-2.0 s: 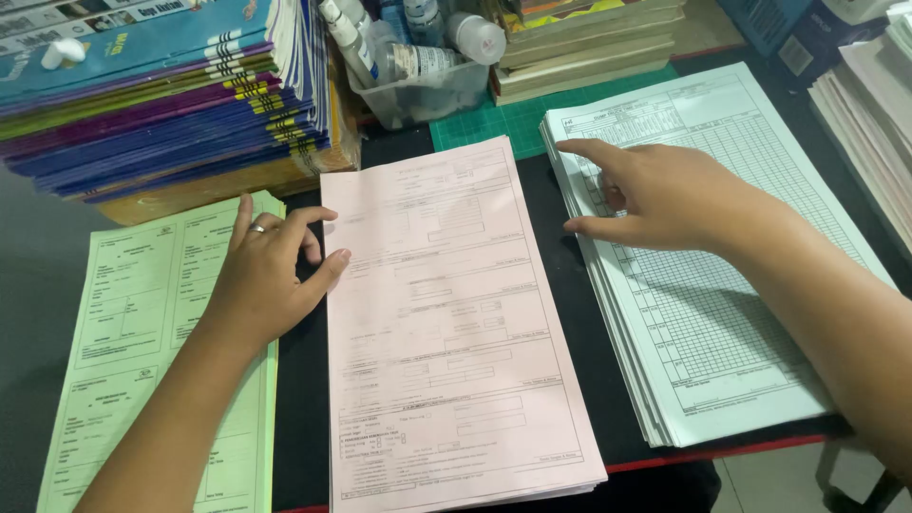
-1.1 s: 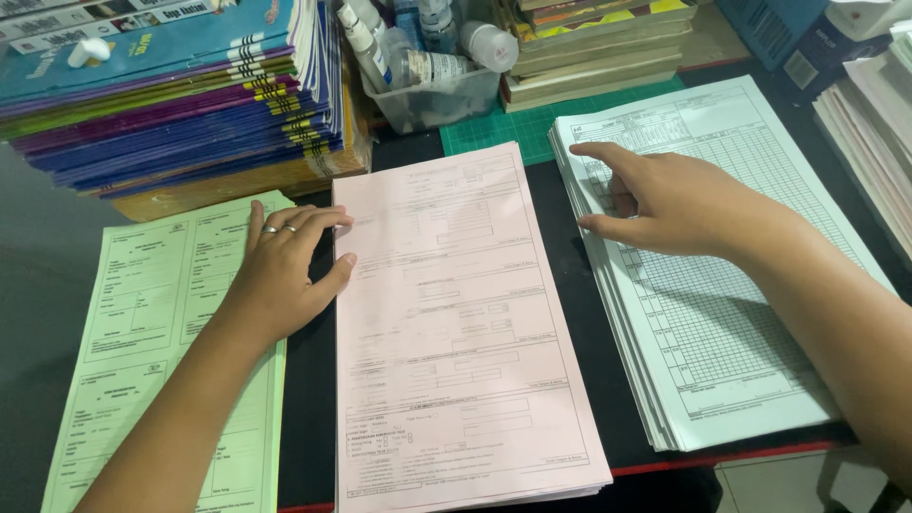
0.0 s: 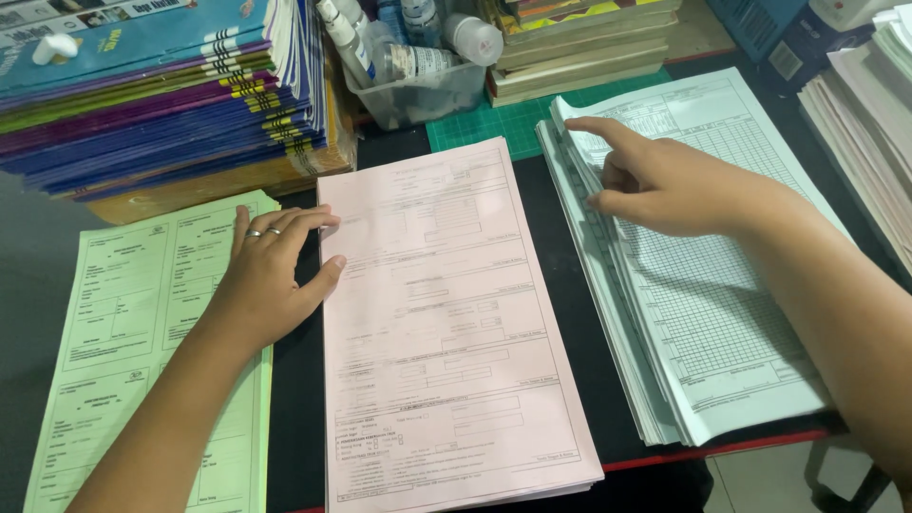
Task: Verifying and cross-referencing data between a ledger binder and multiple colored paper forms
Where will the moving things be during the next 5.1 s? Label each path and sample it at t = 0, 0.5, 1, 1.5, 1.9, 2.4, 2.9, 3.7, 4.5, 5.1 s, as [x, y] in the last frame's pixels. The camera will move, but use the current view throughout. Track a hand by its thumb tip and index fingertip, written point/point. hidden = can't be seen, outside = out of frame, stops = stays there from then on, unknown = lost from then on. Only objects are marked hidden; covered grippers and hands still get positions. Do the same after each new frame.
right hand: [598, 200]/[563, 124] [602, 189]/[572, 108] [604, 189]/[573, 106] [589, 207]/[568, 115] [564, 230]/[561, 129] [585, 218]/[567, 135] [596, 203]/[586, 195] [590, 192]/[570, 110] [600, 198]/[569, 112] [583, 211]/[584, 199]

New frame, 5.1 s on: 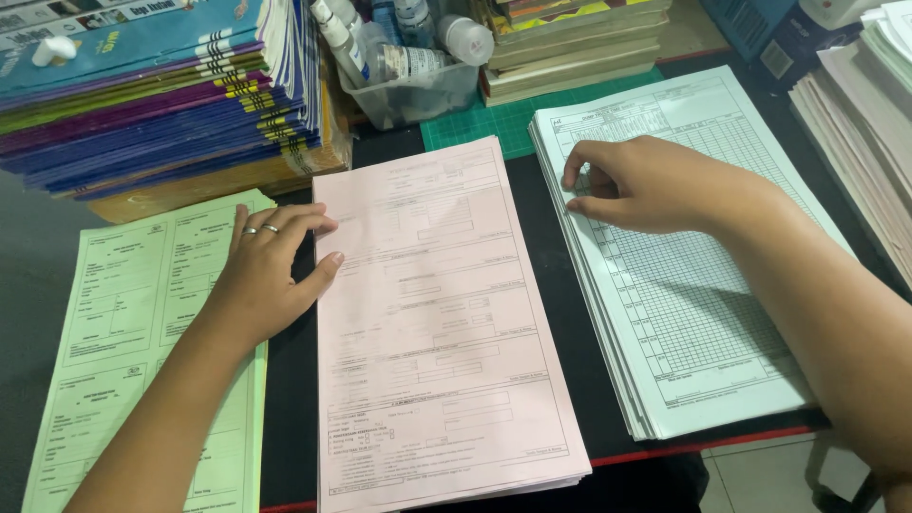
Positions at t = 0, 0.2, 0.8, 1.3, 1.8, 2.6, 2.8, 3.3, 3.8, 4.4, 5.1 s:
stack of light blue grid forms: [680, 254] [680, 254] [680, 254] [680, 254] [680, 254] [680, 254] [680, 254] [680, 254] [680, 254] [680, 254] [695, 265]
left hand: [335, 260]/[333, 233] [336, 259]/[333, 231] [337, 255]/[335, 224] [374, 229]/[374, 185] [594, 377]/[583, 330] [595, 339]/[550, 319] [596, 340]/[560, 322] [592, 331]/[549, 325] [591, 332]/[539, 319] [589, 335]/[541, 322] [586, 346]/[550, 334]
right hand: [574, 209]/[576, 197] [574, 207]/[574, 197] [585, 184]/[573, 170] [598, 195]/[574, 174] [597, 193]/[576, 173] [604, 186]/[579, 184] [596, 186]/[580, 167] [595, 183]/[580, 165] [600, 183]/[581, 181] [588, 174]/[581, 166] [577, 218]/[563, 138]

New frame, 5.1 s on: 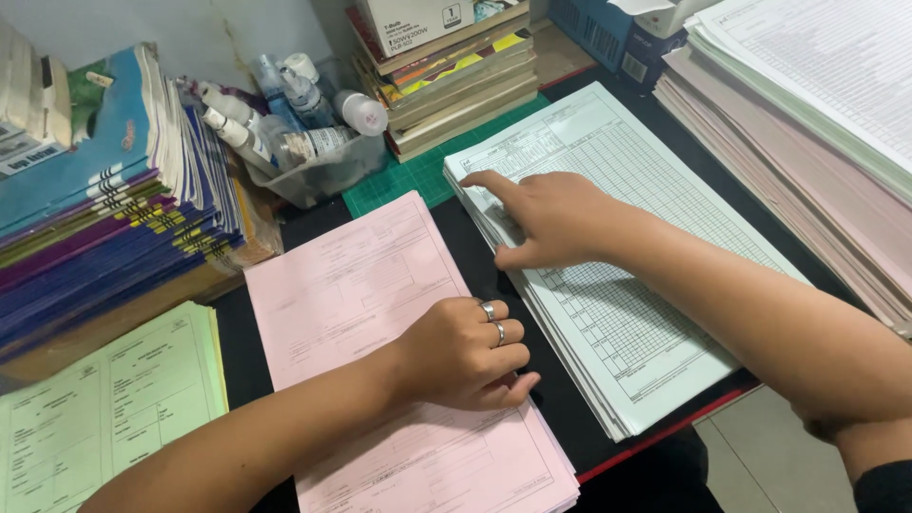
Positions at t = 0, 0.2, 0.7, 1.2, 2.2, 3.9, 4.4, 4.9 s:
white checklist form with light blue sheet behind it: [826, 71] [826, 71] [826, 71] [826, 71] [826, 71] [739, 176] [563, 278] [481, 316]
green form sheet with two tables: hidden hidden hidden hidden hidden [661, 87] [609, 218] [487, 274]
left hand: [537, 372]/[503, 370] [537, 372]/[502, 367] [531, 372]/[502, 367] [533, 372]/[509, 364] [518, 251]/[498, 246] [396, 339]/[390, 287] [468, 236]/[477, 243] [389, 281]/[394, 259]
right hand: [500, 253]/[469, 183] [511, 243]/[472, 177] [523, 224]/[497, 186] [509, 245]/[489, 208] [520, 219]/[485, 161] [734, 335]/[712, 305] [611, 473]/[563, 423] [597, 268]/[596, 184]

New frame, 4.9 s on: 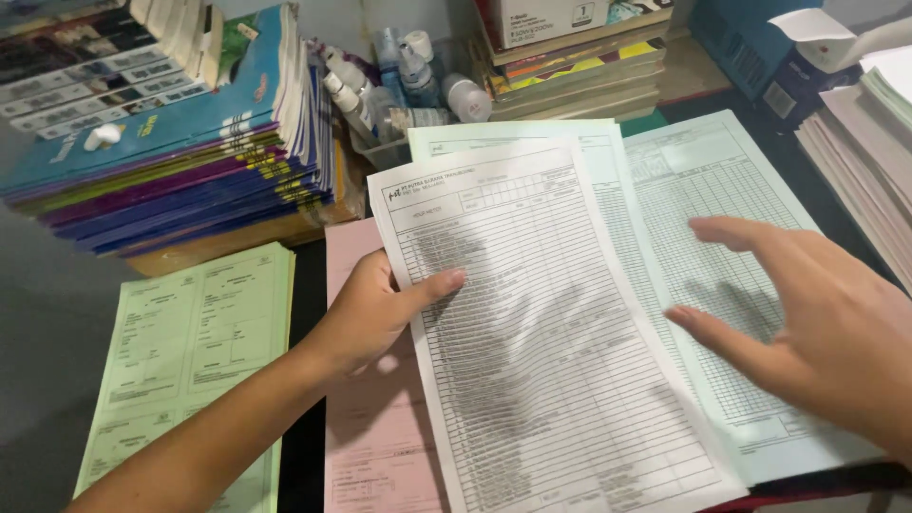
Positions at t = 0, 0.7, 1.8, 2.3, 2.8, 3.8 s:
white checklist form with light blue sheet behind it: [542, 335] [461, 329] [530, 252] [545, 230] [559, 219] [567, 224]
green form sheet with two tables: [556, 292] [448, 292] [341, 265] [206, 436] [195, 418] [192, 407]
left hand: [458, 274]/[467, 253] [373, 269]/[379, 238] [277, 252]/[271, 285] [91, 360]/[104, 340] [100, 369]/[95, 356] [286, 438]/[236, 337]
right hand: [679, 317]/[702, 227] [538, 271]/[540, 233] [588, 210]/[572, 205] [604, 185]/[588, 176] [620, 171]/[608, 161] [623, 167]/[609, 147]

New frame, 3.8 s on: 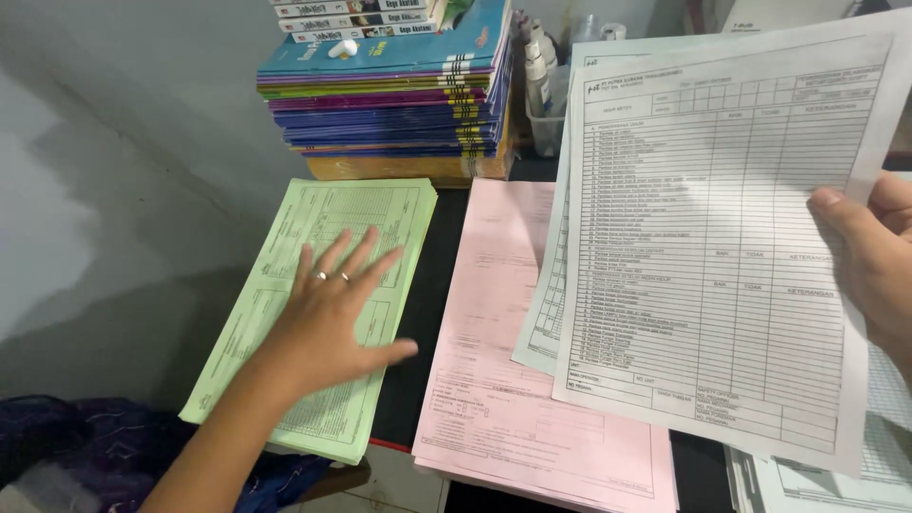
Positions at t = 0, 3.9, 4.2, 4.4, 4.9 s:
white checklist form with light blue sheet behind it: [720, 242] [850, 321] stops
left hand: [408, 347]/[395, 247] [603, 331]/[678, 210] [457, 417]/[462, 270] [457, 422]/[455, 382] [435, 435]/[424, 385]

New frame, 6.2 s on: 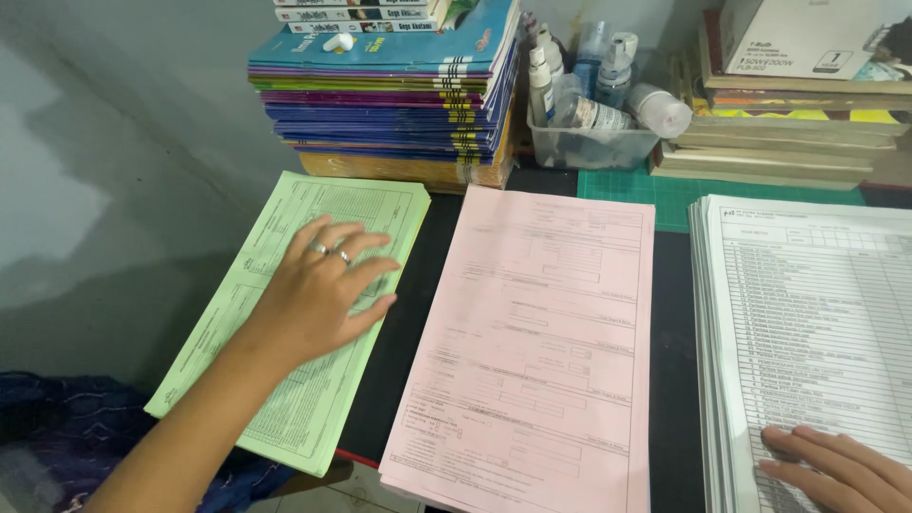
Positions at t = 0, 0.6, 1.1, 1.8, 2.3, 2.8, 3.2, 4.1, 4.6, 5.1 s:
left hand: [392, 298]/[394, 269] [420, 232]/[426, 176] [456, 263]/[467, 238] [460, 282]/[470, 248] [456, 306]/[476, 238] [455, 319]/[476, 250] [453, 321]/[470, 250] [455, 312]/[478, 253] stops
right hand: outside/[758, 460] outside/[754, 463] outside/[756, 463] [688, 429]/[683, 364] [654, 380]/[619, 327] [649, 374]/[618, 322] [657, 372]/[630, 318] [653, 383]/[627, 326] [658, 383]/[635, 329] [664, 383]/[643, 329]

